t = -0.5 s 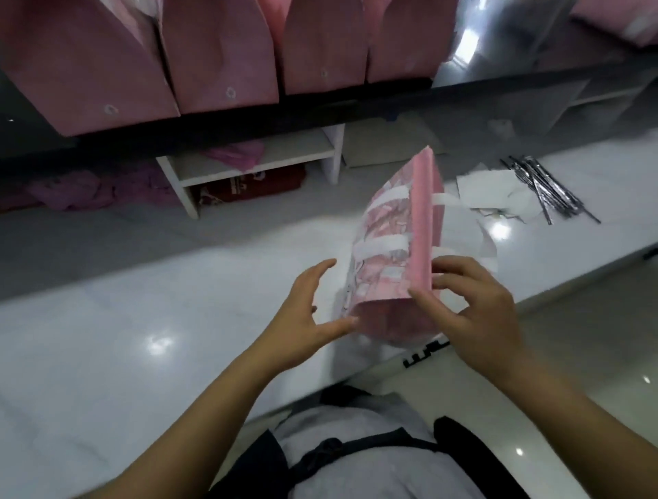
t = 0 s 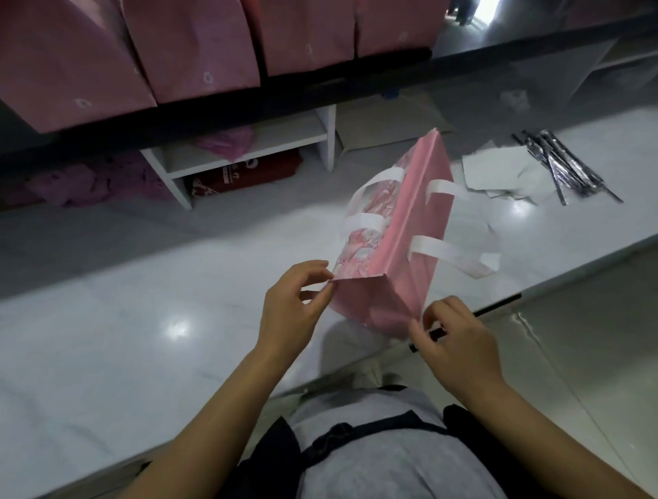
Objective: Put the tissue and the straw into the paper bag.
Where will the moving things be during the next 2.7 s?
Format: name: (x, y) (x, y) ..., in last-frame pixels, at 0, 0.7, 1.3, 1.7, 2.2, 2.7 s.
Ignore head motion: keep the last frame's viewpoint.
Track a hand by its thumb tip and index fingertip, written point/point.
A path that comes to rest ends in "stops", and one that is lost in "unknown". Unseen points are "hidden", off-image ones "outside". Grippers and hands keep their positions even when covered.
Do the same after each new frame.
pink bag with white handles: (393, 245) (391, 231) (393, 228) (486, 133) outside outside
left hand: (332, 284)/(333, 276) (324, 252)/(327, 240) (346, 222)/(371, 232) (421, 128)/(449, 138) outside outside
right hand: (410, 323)/(427, 333) (454, 265)/(450, 248) (442, 240)/(418, 240) (563, 147)/(511, 142) outside outside

